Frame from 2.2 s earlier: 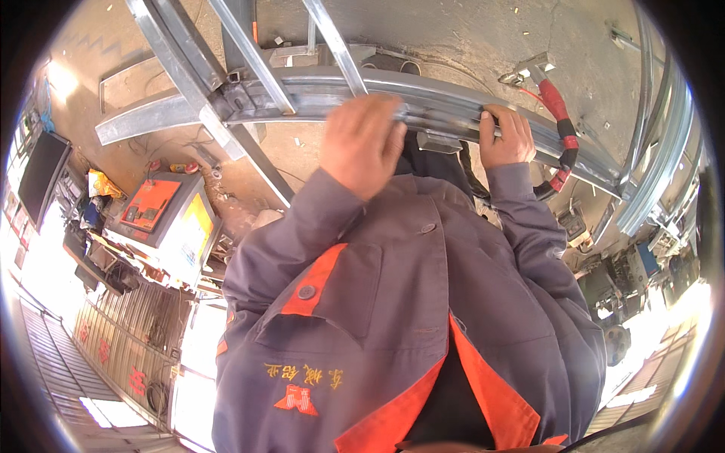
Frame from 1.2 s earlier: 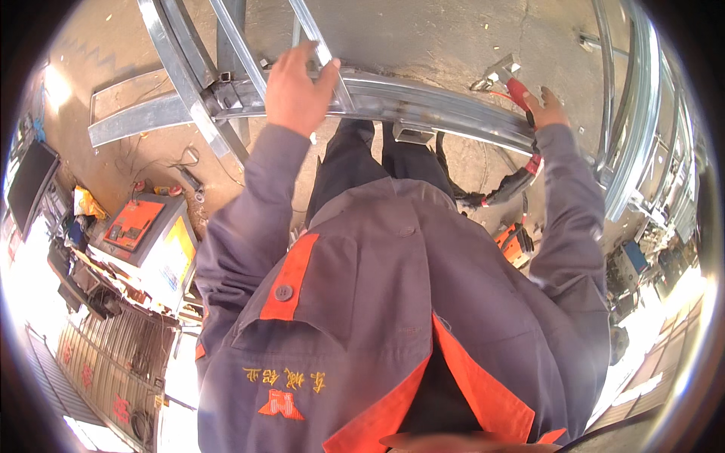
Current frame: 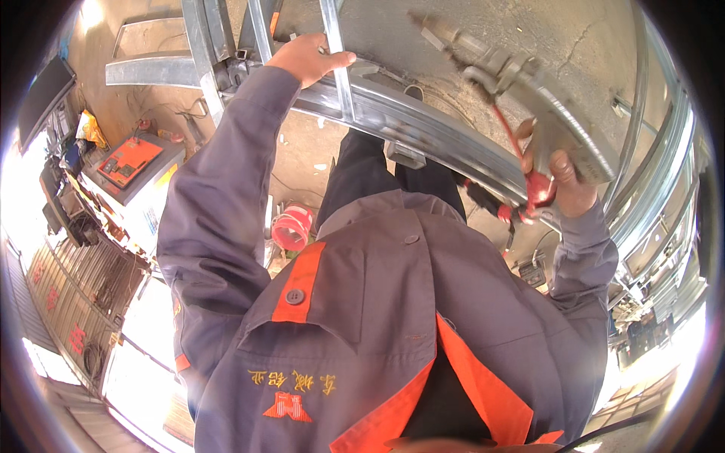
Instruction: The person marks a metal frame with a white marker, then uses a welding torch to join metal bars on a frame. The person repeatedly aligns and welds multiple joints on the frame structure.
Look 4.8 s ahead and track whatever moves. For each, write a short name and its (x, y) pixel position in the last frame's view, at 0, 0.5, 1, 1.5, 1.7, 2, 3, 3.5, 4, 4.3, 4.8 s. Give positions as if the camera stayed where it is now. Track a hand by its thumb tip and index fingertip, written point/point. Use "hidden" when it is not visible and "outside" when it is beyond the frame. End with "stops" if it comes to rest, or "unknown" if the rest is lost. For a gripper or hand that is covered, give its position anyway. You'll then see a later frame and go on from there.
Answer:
handheld welding torch with red hose: (544, 108) (455, 115) (446, 112) (443, 112) (442, 113) (444, 115) (465, 127) (552, 170) (569, 229) (578, 209) (577, 196)
straight silver metal bar: hidden hidden hidden hidden hidden hidden (448, 49) (448, 49) (434, 86) (438, 91) (425, 85)
left hand: (354, 58)/(327, 57) (356, 60)/(325, 58) (357, 60)/(324, 61) (355, 60)/(324, 59) (355, 59)/(324, 58) (357, 58)/(328, 59) (355, 58)/(326, 59) (385, 46)/(364, 24) (444, 93)/(417, 81) (435, 90)/(411, 91) (408, 95)/(394, 92)
right hand: (547, 153)/(533, 116) (464, 147)/(452, 129) (455, 144)/(443, 124) (451, 144)/(439, 122) (451, 144)/(439, 120) (454, 145)/(441, 120) (473, 158)/(462, 135) (550, 198)/(530, 166) (558, 248)/(551, 221) (568, 228)/(556, 208) (568, 220)/(558, 198)

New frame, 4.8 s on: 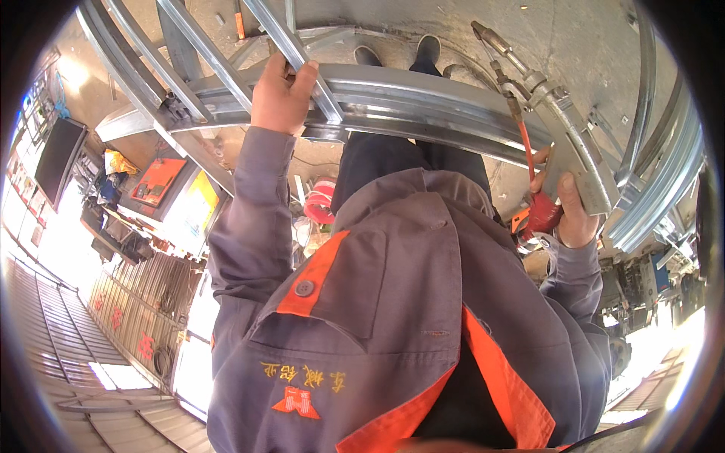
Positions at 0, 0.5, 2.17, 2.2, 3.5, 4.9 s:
handheld welding torch with red hose: (566, 136) (559, 137) (556, 137) (556, 137) (535, 130) (440, 99)
left hand: (313, 64)/(305, 65) (314, 66)/(303, 68) (327, 81)/(290, 61) (327, 81)/(291, 62) (335, 74)/(297, 53) (333, 72)/(313, 64)
right hand: (566, 175)/(555, 139) (555, 174)/(545, 141) (552, 172)/(539, 141) (551, 172)/(539, 141) (540, 176)/(524, 146) (447, 133)/(443, 111)

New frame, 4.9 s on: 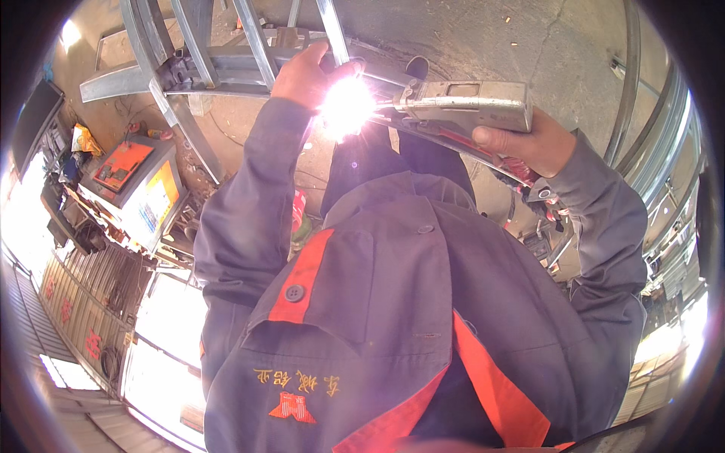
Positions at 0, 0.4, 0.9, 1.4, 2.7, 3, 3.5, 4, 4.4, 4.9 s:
handheld welding torch with red hose: (464, 104) (466, 104) (473, 107) (485, 119) (563, 243) (581, 232) (590, 204) stops
straight silver metal bar: hidden hidden hidden hidden (492, 88) (492, 88) (475, 74) (444, 37) stops
left hand: (354, 68)/(331, 57) (354, 66)/(331, 52) (349, 67)/(327, 61) (351, 66)/(324, 67) (383, 155)/(385, 146) (430, 92)/(413, 66) (469, 75)/(443, 61) (446, 48)/(421, 38) (382, 98)/(376, 84) (374, 106)/(379, 95)
right hand: (474, 130)/(459, 117) (474, 132)/(461, 115) (480, 133)/(470, 122) (496, 150)/(483, 124) (544, 266)/(551, 234) (567, 253)/(569, 226) (583, 228)/(579, 204) (589, 223)/(584, 198) (588, 218)/(582, 196) (581, 223)/(575, 202)

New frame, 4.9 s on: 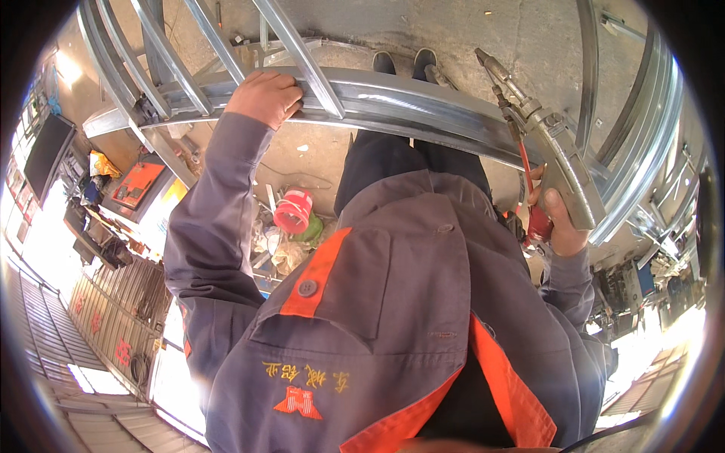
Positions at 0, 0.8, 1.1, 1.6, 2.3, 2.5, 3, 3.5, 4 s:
handheld welding torch with red hose: (561, 159) (550, 162) (548, 161) (550, 157) (550, 156) (548, 153) (548, 145) (543, 154) (529, 156)
straight silver metal bar: (299, 54) (310, 58) (304, 59) (303, 57) (303, 57) (303, 56) (314, 69) stops
left hand: (293, 105)/(295, 93) (326, 79)/(304, 59) (327, 79)/(309, 62) (323, 79)/(309, 65) (324, 79)/(306, 62) (324, 80)/(300, 62) (353, 107)/(331, 79) (420, 140)/(426, 127) (418, 140)/(426, 131)
right hand: (548, 191)/(543, 166) (536, 196)/(532, 168) (533, 194)/(534, 164) (538, 188)/(536, 160) (537, 185)/(535, 157) (536, 183)/(534, 156) (538, 178)/(535, 153) (533, 184)/(529, 160) (518, 190)/(518, 163)

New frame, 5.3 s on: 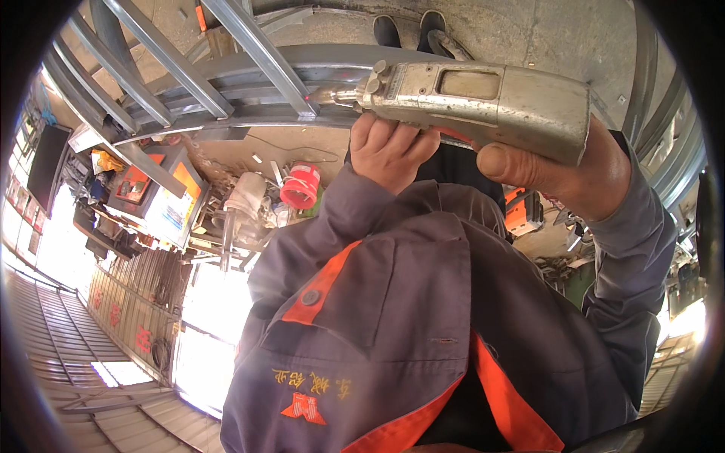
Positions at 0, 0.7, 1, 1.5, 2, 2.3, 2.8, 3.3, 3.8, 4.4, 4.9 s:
handheld welding torch with red hose: (476, 102) (489, 106) (464, 100) (468, 94) (467, 92) (468, 92) (474, 98) (448, 88) (443, 89) (454, 90) (468, 96)
right hand: (489, 167)/(464, 102) (506, 172)/(486, 114) (484, 166)/(471, 109) (492, 156)/(476, 97) (485, 158)/(472, 95) (487, 158)/(474, 100) (493, 162)/(479, 101) (460, 152)/(451, 97) (463, 153)/(442, 105) (469, 153)/(459, 104) (478, 158)/(473, 107)

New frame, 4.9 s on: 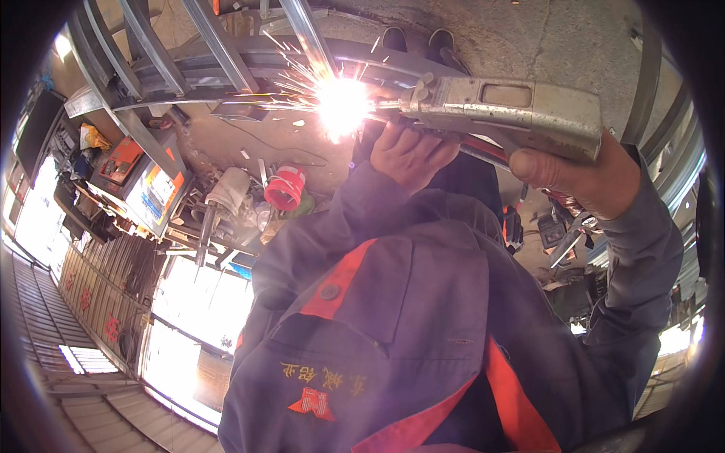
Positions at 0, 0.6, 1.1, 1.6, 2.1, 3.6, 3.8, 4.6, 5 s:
handheld welding torch with red hose: (504, 111) (565, 128) (599, 157) (642, 286) (620, 331) (604, 278) (602, 272) (603, 249) (604, 248)
straight silver metal bar: hidden hidden hidden hidden hidden (439, 34) (419, 34) (420, 29) (424, 26)
left hand: (438, 148)/(449, 142) (439, 147)/(454, 135) (451, 156)/(459, 131) (434, 152)/(455, 111) (435, 145)/(447, 98) (475, 68)/(431, 45) (454, 67)/(414, 59) (457, 72)/(424, 65) (461, 74)/(429, 61)
right hand: (513, 163)/(501, 122) (572, 192)/(556, 139) (596, 218)/(580, 169) (621, 311)/(627, 267) (601, 340)/(603, 312) (586, 304)/(588, 268) (586, 294)/(585, 261) (589, 281)/(585, 248) (591, 278)/(588, 245)

